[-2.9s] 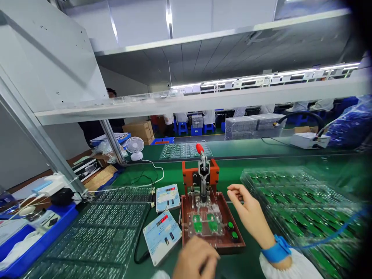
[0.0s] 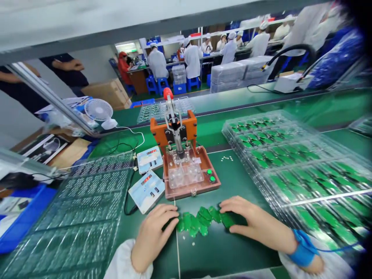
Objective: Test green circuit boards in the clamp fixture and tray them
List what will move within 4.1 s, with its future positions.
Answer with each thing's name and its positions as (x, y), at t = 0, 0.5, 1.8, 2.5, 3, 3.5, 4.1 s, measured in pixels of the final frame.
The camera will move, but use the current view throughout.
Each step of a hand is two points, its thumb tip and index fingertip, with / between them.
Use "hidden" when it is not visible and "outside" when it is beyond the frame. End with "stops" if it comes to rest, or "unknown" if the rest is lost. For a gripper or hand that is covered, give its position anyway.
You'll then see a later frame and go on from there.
red-handled clamp lever: (168, 94) (168, 94) (168, 94) (166, 91) (169, 148) (179, 154) (179, 152)
green circuit board: (180, 223) (175, 222) (176, 179) stops
green circuit board: (227, 220) (226, 223) (188, 176) stops
left hand: (176, 219)/(180, 218) (175, 230)/(177, 223) (190, 200)/(191, 199) (200, 198)/(200, 185) (211, 213)/(215, 205) (212, 213)/(214, 208) (182, 206)/(182, 210)
right hand: (229, 229)/(219, 215) (230, 233)/(224, 222) (212, 140)/(209, 136) (162, 75)/(162, 90) (184, 155)/(154, 137) (189, 169)/(173, 163) (185, 172)/(175, 162)

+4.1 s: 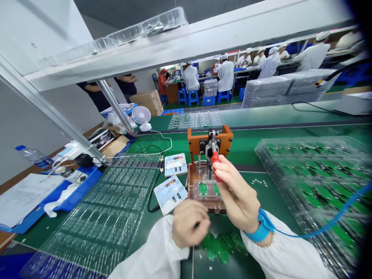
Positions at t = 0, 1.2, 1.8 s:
left hand: (208, 218)/(207, 222) (173, 199)/(175, 169) (173, 201)/(175, 169)

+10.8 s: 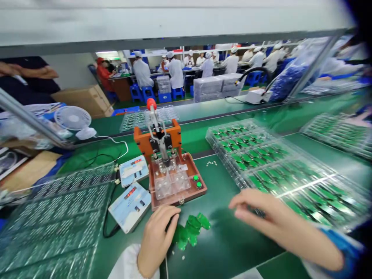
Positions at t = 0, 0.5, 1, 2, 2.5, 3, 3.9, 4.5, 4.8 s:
red-handled clamp lever: (151, 104) (151, 104) (151, 104) (151, 104) (151, 104) (148, 95) (162, 157) stops
green circuit board: (176, 234) (176, 233) (162, 194) (166, 188) (163, 188) stops
green circuit board: (204, 222) (204, 222) (187, 186) (180, 184) (176, 185) (176, 185) (176, 185) (176, 185) hidden
left hand: (176, 215)/(180, 213) (176, 244)/(177, 232) (164, 202)/(164, 197) (167, 191)/(167, 188) (186, 215)/(190, 210) (194, 221)/(196, 213) (196, 220)/(197, 213) (195, 225)/(190, 225) (154, 197)/(157, 205)
right hand: (236, 206)/(233, 207) (211, 234)/(200, 221) (189, 195)/(186, 186) (179, 189)/(177, 183) (193, 148)/(189, 144) (138, 64)/(139, 90) (169, 178)/(154, 172) stops

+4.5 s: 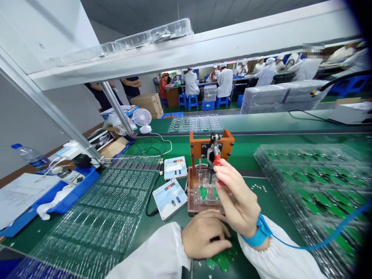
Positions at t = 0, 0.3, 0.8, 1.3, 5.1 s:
red-handled clamp lever: (218, 164) (217, 163) (217, 163) (217, 163) (221, 172)
left hand: (233, 247)/(225, 246) (195, 198)/(195, 206) (177, 202)/(180, 173) (173, 202)/(176, 173) unknown

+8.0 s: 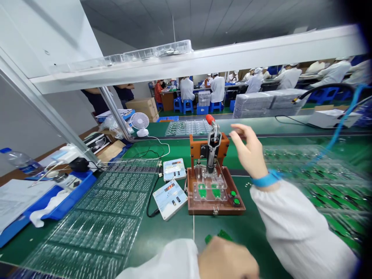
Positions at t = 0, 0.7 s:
left hand: (264, 273)/(248, 269) (199, 189)/(202, 183)
right hand: (232, 133)/(230, 127) (217, 187)/(216, 185)

